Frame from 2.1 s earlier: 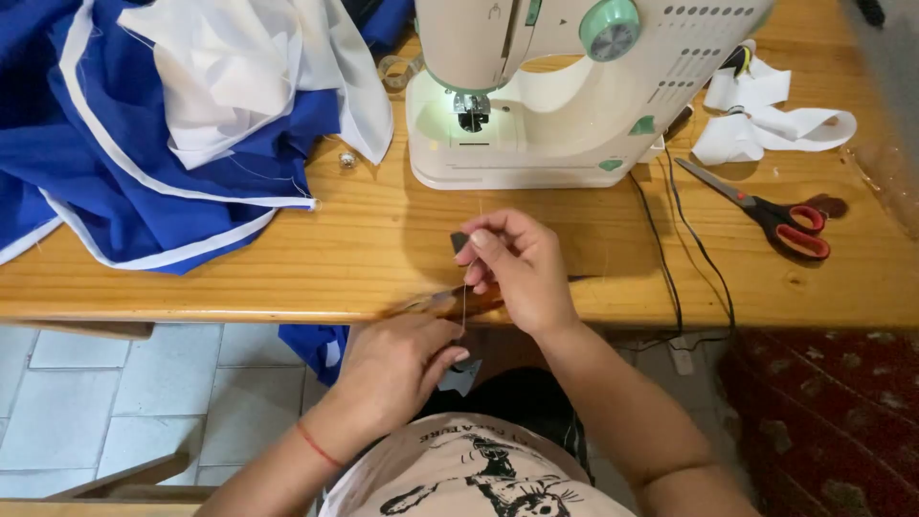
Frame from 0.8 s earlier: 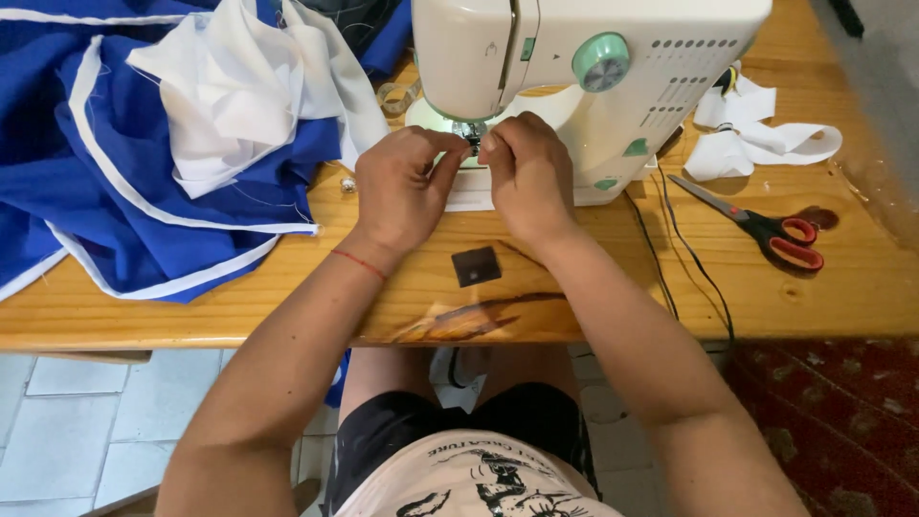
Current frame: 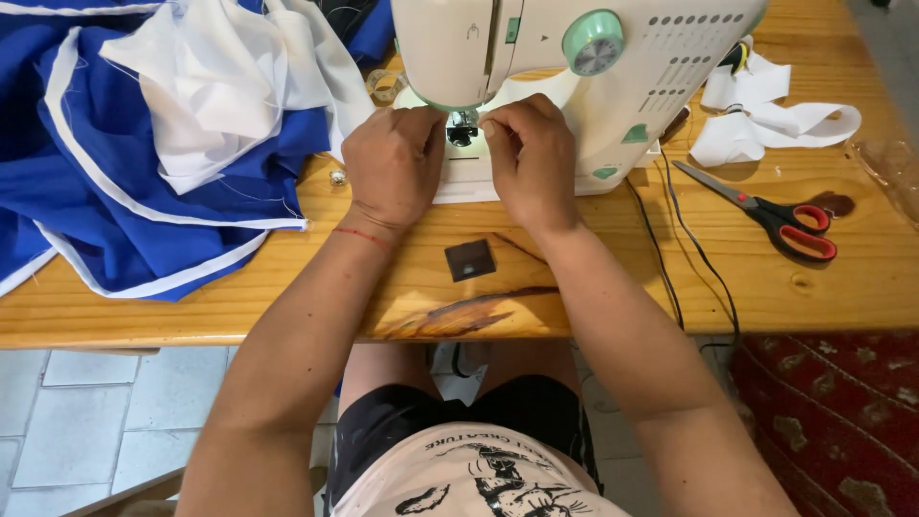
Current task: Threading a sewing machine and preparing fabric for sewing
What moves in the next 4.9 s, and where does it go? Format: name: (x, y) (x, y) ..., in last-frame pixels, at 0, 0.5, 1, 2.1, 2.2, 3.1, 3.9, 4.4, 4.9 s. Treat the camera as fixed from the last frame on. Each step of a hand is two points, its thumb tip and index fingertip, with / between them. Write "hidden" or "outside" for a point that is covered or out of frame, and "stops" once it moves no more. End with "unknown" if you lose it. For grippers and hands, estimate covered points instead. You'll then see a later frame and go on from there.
left hand: (430, 115)/(438, 123) (430, 117)/(437, 129) (430, 117)/(436, 132) (441, 107)/(425, 130) (441, 111)/(425, 131) (443, 110)/(438, 117) (428, 119)/(435, 123) (445, 101)/(428, 119) (440, 111)/(428, 121)
right hand: (493, 121)/(482, 127) (495, 121)/(483, 126) (492, 125)/(483, 128) (495, 126)/(478, 119) (497, 121)/(476, 116) (467, 124)/(470, 122) (489, 154)/(488, 151) (472, 126)/(472, 123) (466, 125)/(471, 127)

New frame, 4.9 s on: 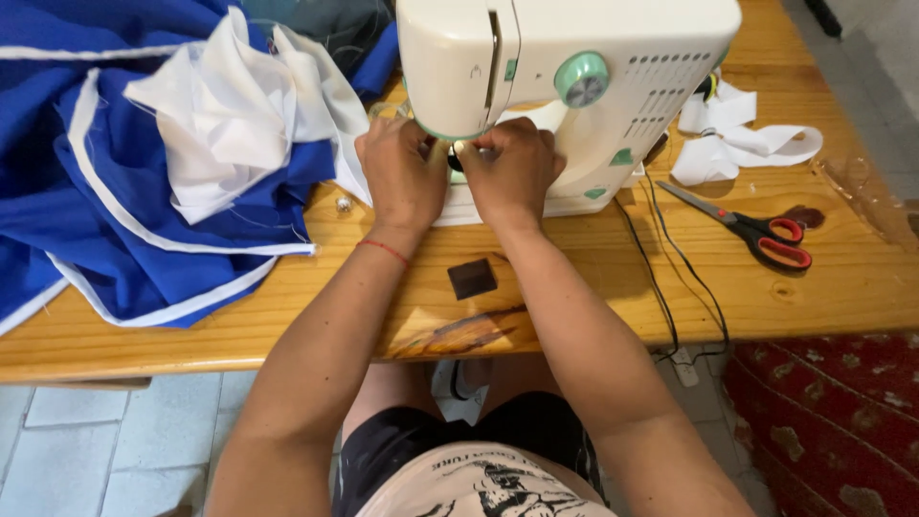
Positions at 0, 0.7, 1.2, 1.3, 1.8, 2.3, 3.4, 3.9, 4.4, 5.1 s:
small dark square cover plate: (472, 279) (472, 279) (472, 279) (472, 279) (472, 279) (472, 279) (532, 244) (550, 252) stops
white sewing thread: (454, 146) (489, 247) (476, 257) (474, 233) (472, 224) (473, 224) (432, 273) (475, 315) (480, 337) (457, 289)
left hand: (444, 140)/(433, 150) (480, 223)/(487, 218) (469, 259)/(484, 251) (466, 263)/(485, 257) (469, 261)/(485, 255) (471, 262)/(485, 257) (434, 321)/(445, 316) (496, 385)/(499, 376) (477, 328)/(467, 319) (427, 315)/(451, 291)
right hand: (469, 152)/(474, 154) (485, 268)/(494, 259) (766, 52)/(760, 21) (748, 41)/(728, 11) (753, 14)/(710, 64) (753, 11)/(714, 50) (521, 309)/(521, 249) (473, 264)/(458, 253) (493, 358)/(479, 359) (453, 319)/(437, 308)

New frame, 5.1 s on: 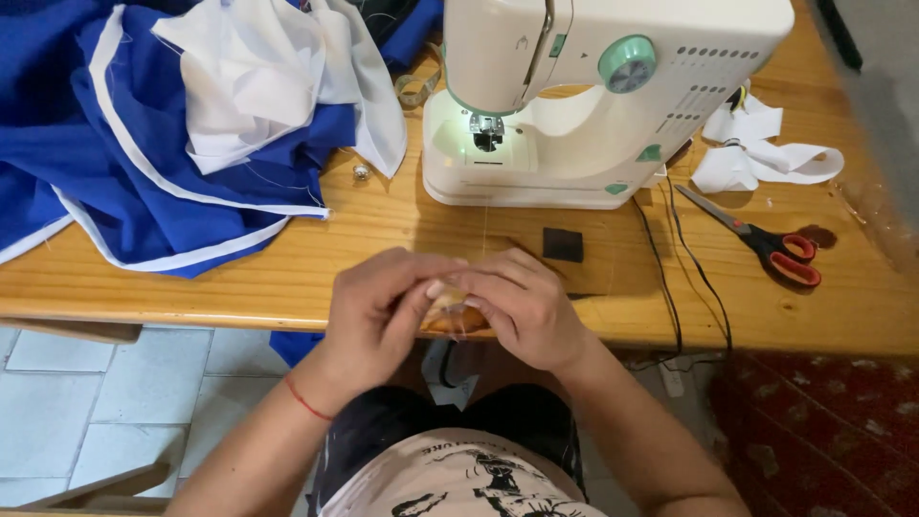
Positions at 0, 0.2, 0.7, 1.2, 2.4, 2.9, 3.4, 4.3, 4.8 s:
small metal bobbin: (360, 172) (360, 172) (360, 172) (360, 172) (360, 172) (360, 172) (360, 172) (391, 186) (415, 196)
white sewing thread: (474, 264) (485, 239) (478, 241) (467, 247) (475, 233) (475, 244) (484, 245) hidden hidden
left hand: (442, 286)/(469, 265) (453, 256)/(469, 238) (444, 260)/(455, 251) (442, 251)/(455, 248) (445, 283)/(457, 265) (437, 248)/(472, 222) (448, 238)/(466, 230) (343, 180)/(355, 175) (413, 199)/(413, 182)
right hand: (466, 295)/(450, 282) (464, 282)/(452, 272) (466, 287)/(450, 268) (462, 286)/(449, 265) (448, 280)/(453, 277) (459, 293)/(445, 295) (513, 258)/(513, 255) (522, 231)/(515, 223) (444, 223)/(436, 216)

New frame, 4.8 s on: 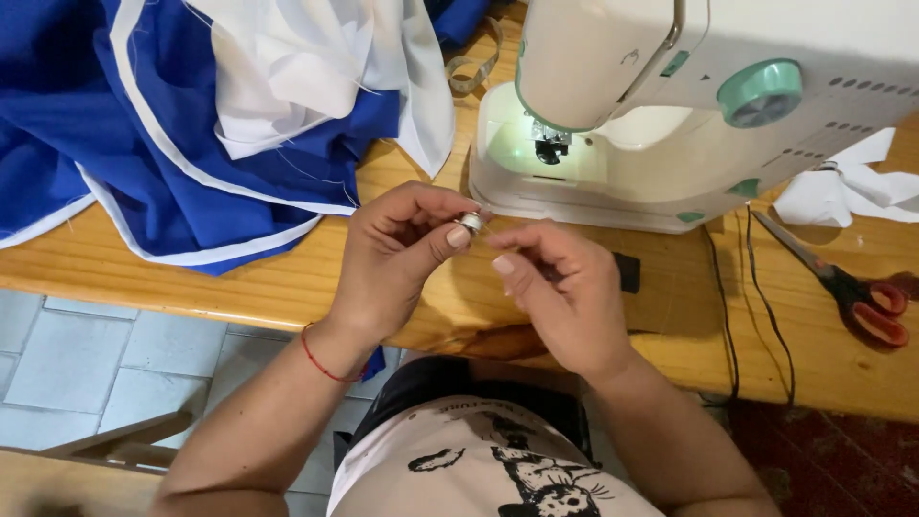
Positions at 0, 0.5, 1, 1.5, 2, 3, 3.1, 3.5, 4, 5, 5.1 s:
small metal bobbin: (470, 223) (473, 215) (528, 214) (546, 223) (541, 227) (550, 180) (550, 177) (554, 160) stops
red and black scissors: (840, 284) (840, 284) (840, 284) (840, 284) (840, 284) (840, 284) (840, 284) (840, 284) (840, 284) (798, 259) (795, 242)
left hand: (470, 232)/(470, 210) (464, 216)/(471, 207) (525, 219)/(523, 216) (542, 230)/(538, 211) (558, 242)/(550, 210) (551, 158)/(550, 160) (553, 159)/(547, 163) (560, 184)/(549, 165) (524, 157)/(502, 148) (512, 356)/(524, 346) (510, 357)/(535, 345)
right hand: (499, 258)/(490, 246) (510, 276)/(501, 253) (541, 249)/(561, 206) (538, 243)/(558, 209) (558, 232)/(551, 220) (597, 160)/(591, 158) (596, 160)/(591, 160) (602, 131)/(599, 139) (610, 125)/(597, 131) (808, 267)/(790, 251) (804, 261)/(799, 246)

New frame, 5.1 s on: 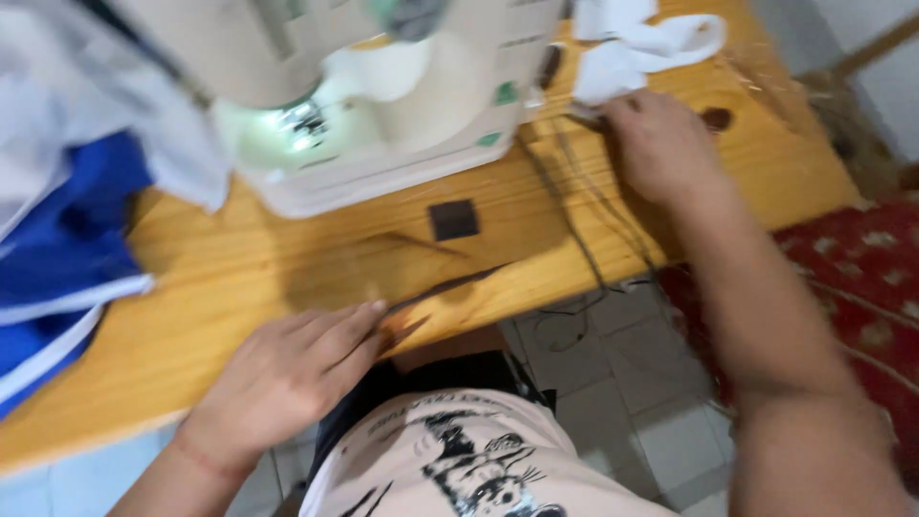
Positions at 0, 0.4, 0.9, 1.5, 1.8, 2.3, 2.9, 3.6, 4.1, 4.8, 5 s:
red and black scissors: (603, 118) (562, 187) (480, 326) (506, 321) (701, 170) (669, 152) stops
white sewing thread: (346, 280) (326, 294) (312, 335) (319, 326) (313, 296) (303, 246) (290, 187) (304, 166) (299, 176) (306, 175) (302, 161)
left hand: (362, 351)/(378, 329) (345, 375)/(354, 358) (321, 405)/(332, 397) (351, 400)/(352, 396) (288, 385)/(238, 374) (390, 314)/(337, 307) (296, 198)/(279, 217) (300, 175)/(312, 178) (291, 180)/(297, 193) (311, 183)/(310, 189) (297, 172)/(295, 183)
right hand: (616, 132)/(609, 120) (612, 197)/(554, 170) (419, 338)/(422, 339) (452, 335)/(430, 323) (659, 193)/(630, 174) (393, 268)/(383, 194) (308, 168)/(297, 167) (307, 169)/(303, 162) (300, 176)/(302, 169) (302, 175)/(308, 168) (314, 162)/(319, 158)

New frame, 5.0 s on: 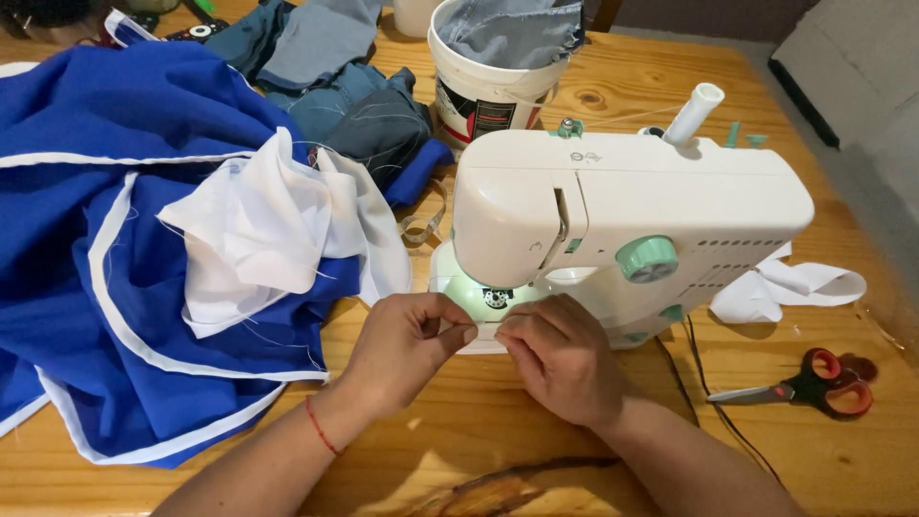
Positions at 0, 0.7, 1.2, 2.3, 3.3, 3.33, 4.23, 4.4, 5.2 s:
white sewing thread: (487, 325) (461, 280) (446, 275) (514, 295) (517, 291) (516, 293) (499, 294) stops
left hand: (475, 328)/(470, 336) (438, 287)/(447, 285) (426, 281)/(439, 283) (499, 307)/(502, 303) (486, 303)/(491, 300) (486, 303)/(491, 299) (485, 299)/(493, 289) (490, 301)/(498, 291) (488, 300)/(502, 291)
right hand: (501, 331)/(507, 330) (564, 262)/(555, 271) (568, 245)/(580, 240) (520, 316)/(525, 299) (537, 291)/(540, 287) (534, 296)/(535, 291) (509, 357)/(506, 304) stops

